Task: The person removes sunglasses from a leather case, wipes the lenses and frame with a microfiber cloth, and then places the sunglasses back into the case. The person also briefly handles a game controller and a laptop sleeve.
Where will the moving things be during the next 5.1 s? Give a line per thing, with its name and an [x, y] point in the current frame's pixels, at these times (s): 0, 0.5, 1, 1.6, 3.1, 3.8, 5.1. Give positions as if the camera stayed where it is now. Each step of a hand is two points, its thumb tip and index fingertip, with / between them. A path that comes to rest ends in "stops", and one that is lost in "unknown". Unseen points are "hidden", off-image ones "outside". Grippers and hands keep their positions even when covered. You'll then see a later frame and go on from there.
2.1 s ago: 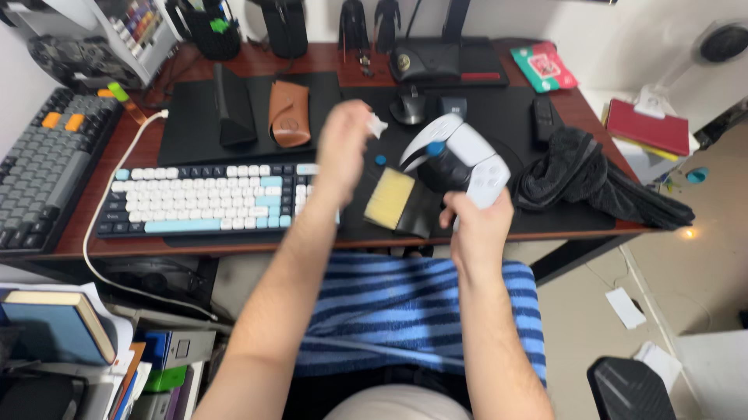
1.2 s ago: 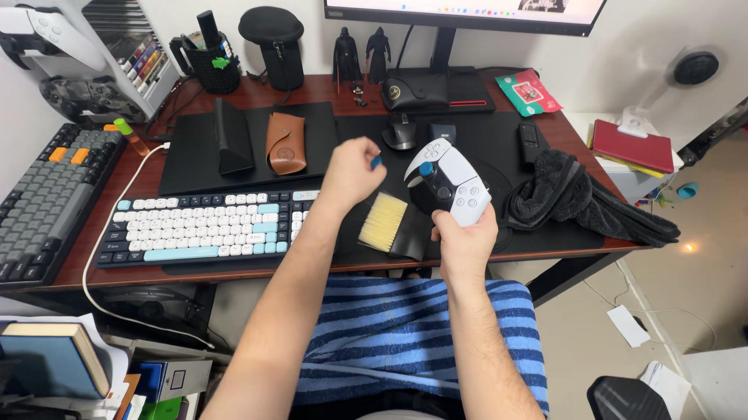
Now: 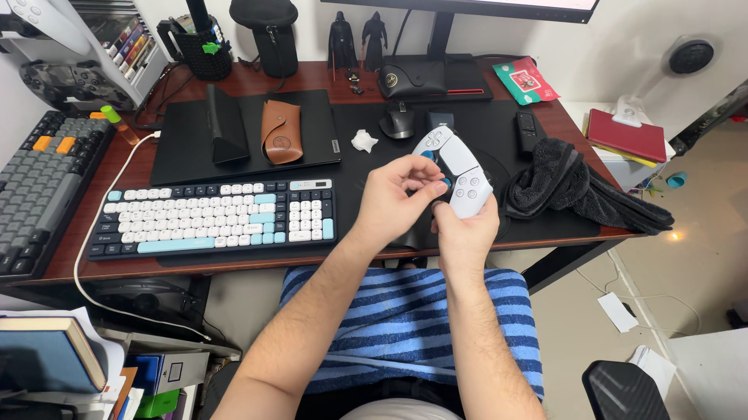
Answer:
white game controller: [455, 167] [452, 171] [457, 163] [462, 166] [452, 165] [439, 174] [358, 98]
blue thumbstick cap: [445, 183] [444, 188] [445, 180] [443, 179] [433, 180] [453, 189] [382, 108]
black triangular glasses case: [227, 126] [227, 126] [227, 126] [227, 126] [227, 126] [227, 126] [214, 111]
left hand: [443, 183]/[442, 172] [439, 192]/[441, 183] [441, 183]/[442, 170] [440, 190]/[441, 175] [416, 168]/[418, 164] [411, 207]/[394, 144] [233, 140]/[191, 113]
right hand: [438, 200]/[458, 182] [436, 204]/[455, 182] [441, 195]/[463, 177] [438, 191]/[464, 189] [438, 196]/[462, 185] [447, 210]/[452, 189] [372, 132]/[378, 138]

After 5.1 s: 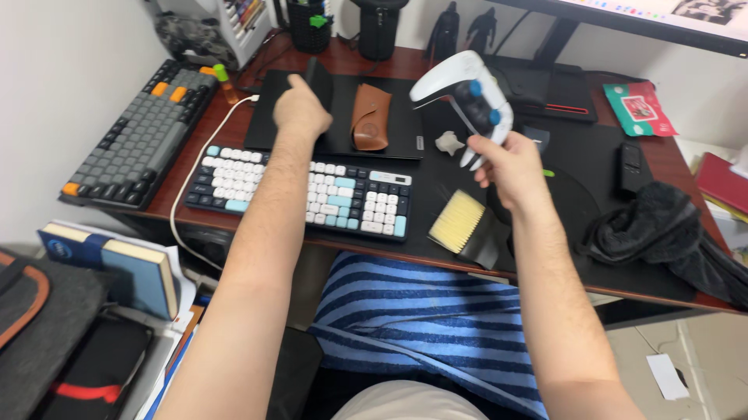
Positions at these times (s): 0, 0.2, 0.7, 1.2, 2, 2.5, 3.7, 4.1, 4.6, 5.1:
white game controller: [471, 102] [457, 104] [468, 101] [426, 110] [389, 103] [381, 112] [382, 108] [382, 108] [382, 108] [391, 106]
blue thumbstick cap: [494, 117] [479, 120] [489, 113] [446, 108] hidden hidden hidden hidden hidden hidden
crumpled white tissue: [449, 142] [449, 142] [449, 142] [449, 142] [449, 142] [449, 142] [449, 142] [457, 147] [469, 153] [462, 156]
brown leather sunglasses case: [370, 118] [370, 118] [366, 94] [332, 102] stops
left hand: [324, 117]/[293, 84] [334, 102]/[291, 61] [378, 126]/[351, 71] [371, 99]/[372, 54] [390, 125]/[369, 101] [379, 128]/[346, 85] [465, 145]/[445, 104] [456, 136]/[456, 125] [466, 151]/[460, 134] [397, 115]/[363, 81]
right hand: [474, 139]/[478, 146] [464, 143]/[468, 149] [475, 136]/[480, 144] [445, 132]/[452, 136] [412, 101]/[419, 91] [415, 144]/[425, 127] [502, 172]/[512, 182] [488, 172]/[499, 163] [486, 174]/[490, 171] [456, 174]/[469, 172]

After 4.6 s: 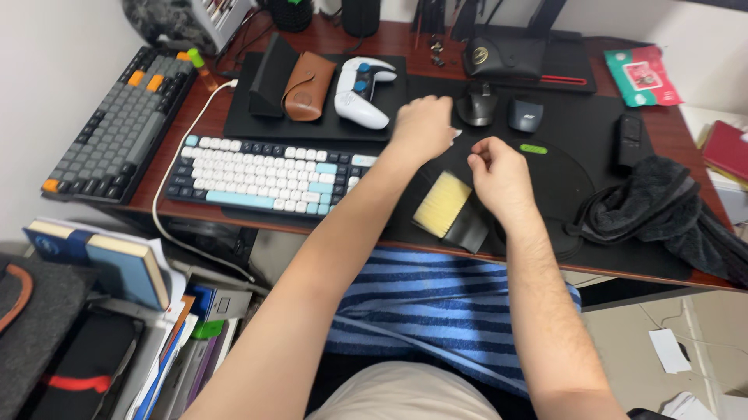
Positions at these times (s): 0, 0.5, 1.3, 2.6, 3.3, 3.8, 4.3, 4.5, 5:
brown leather sunglasses case: [309, 86] [309, 86] [309, 86] [312, 84] [297, 79] [530, 158] [566, 184] [576, 188] [595, 186]
left hand: [452, 132]/[445, 114] [378, 96]/[339, 61] [284, 84]/[251, 72] [315, 82]/[286, 79] [282, 72]/[274, 79] [485, 133]/[489, 136] [537, 162]/[544, 158] [545, 163]/[537, 167] [573, 182]/[581, 187]
right hand: [472, 156]/[476, 152] [439, 158]/[453, 155] [422, 135]/[442, 152] [431, 174]/[449, 182] [376, 159]/[389, 148] [561, 143]/[530, 129] [606, 176]/[567, 154] [614, 183]/[579, 162] [636, 188]/[590, 164]

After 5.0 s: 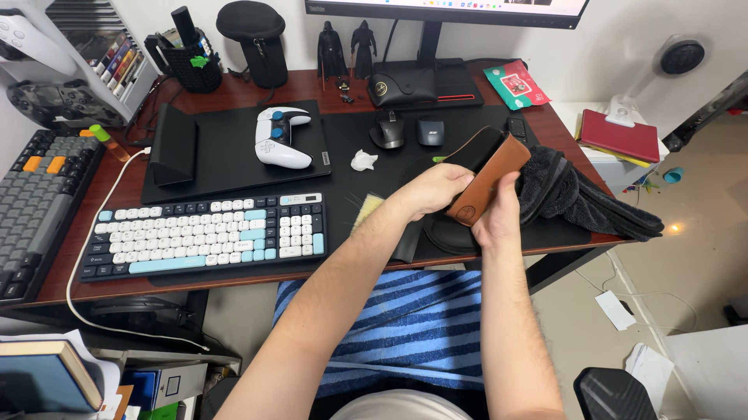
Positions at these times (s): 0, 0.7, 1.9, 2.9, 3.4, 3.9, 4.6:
brown leather sunglasses case: [487, 178] [485, 158] [485, 173] [457, 173] [474, 176] stops
black triangular glasses case: [173, 145] [173, 145] [173, 145] [173, 145] [173, 145] [173, 145] [157, 131]
gold-framed sunglasses: hidden [498, 161] [398, 171] [415, 151] [432, 164] [426, 180] [412, 195]
left hand: [472, 179]/[481, 182] [472, 174]/[468, 186] [395, 175]/[402, 176] [418, 152]/[422, 156] [426, 167]/[428, 176] [365, 151]/[358, 152] [177, 161]/[132, 148]
right hand: [515, 174]/[480, 162] [472, 185]/[498, 149] [485, 155]/[505, 154] [468, 154]/[480, 150] [424, 179]/[437, 167] [421, 198]/[438, 183] [316, 182]/[327, 162]

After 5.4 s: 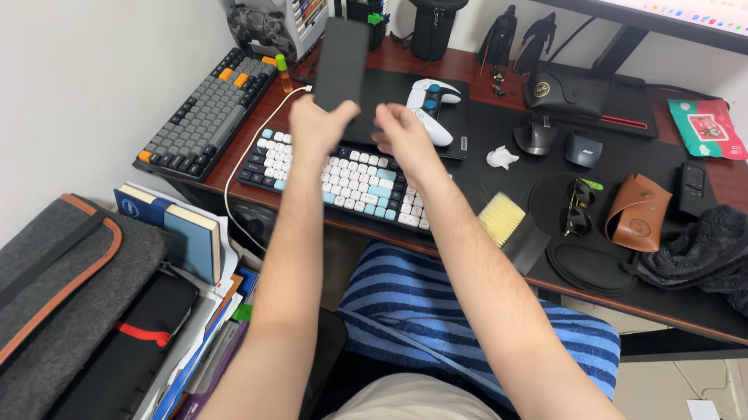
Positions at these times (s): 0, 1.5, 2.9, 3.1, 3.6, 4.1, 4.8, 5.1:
black triangular glasses case: [341, 66] [428, 134] [448, 142] [444, 147] [445, 163] [425, 149] [386, 115] [381, 100]
black microfiber cloth: hidden hidden [441, 145] [436, 149] [437, 151] [364, 108] hidden hidden
left hand: [352, 106]/[344, 104] [410, 176]/[399, 119] [394, 102]/[400, 77] [408, 117]/[409, 107] [434, 134]/[428, 126] [336, 97]/[338, 79] [368, 120]/[360, 99] [393, 152]/[360, 101]
right hand: [382, 108]/[380, 109] [446, 125]/[446, 109] [484, 131]/[446, 119] [479, 136]/[445, 127] [469, 148]/[436, 136] [439, 138]/[429, 131] [409, 101]/[388, 97] [401, 81]/[387, 77]

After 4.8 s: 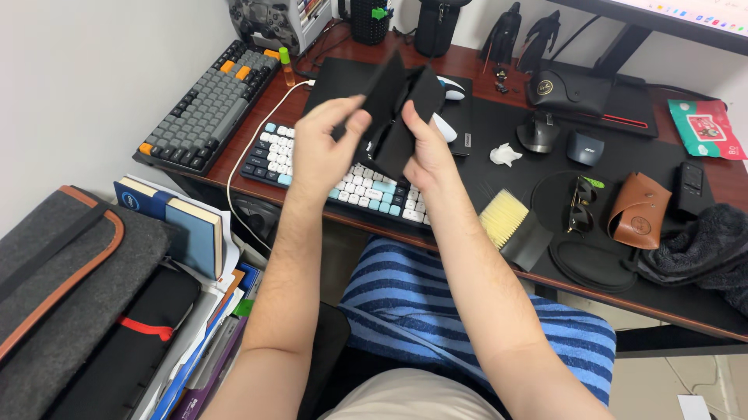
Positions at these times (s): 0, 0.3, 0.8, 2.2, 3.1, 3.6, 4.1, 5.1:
black triangular glasses case: [397, 114] [392, 98] [367, 57] [421, 398] stops
gold-framed sunglasses: [581, 204] [581, 204] [581, 204] hidden [600, 374] [602, 397] [598, 382] [577, 382]
black microfiber cloth: hidden hidden hidden [693, 355] [590, 374] [591, 380] [607, 393] [582, 385]
left hand: [374, 119]/[366, 98] [398, 152]/[366, 100] [371, 102]/[350, 78] [563, 225]/[558, 220] [573, 318]/[571, 329] [581, 335]/[579, 347] [578, 327]/[577, 341] [576, 342]/[568, 355]
right hand: [415, 100]/[393, 96] [407, 80]/[393, 76] [381, 96]/[380, 96] outside/[733, 346] [619, 358]/[609, 327] [610, 360]/[607, 350] [612, 373]/[619, 351] [584, 357]/[579, 343]

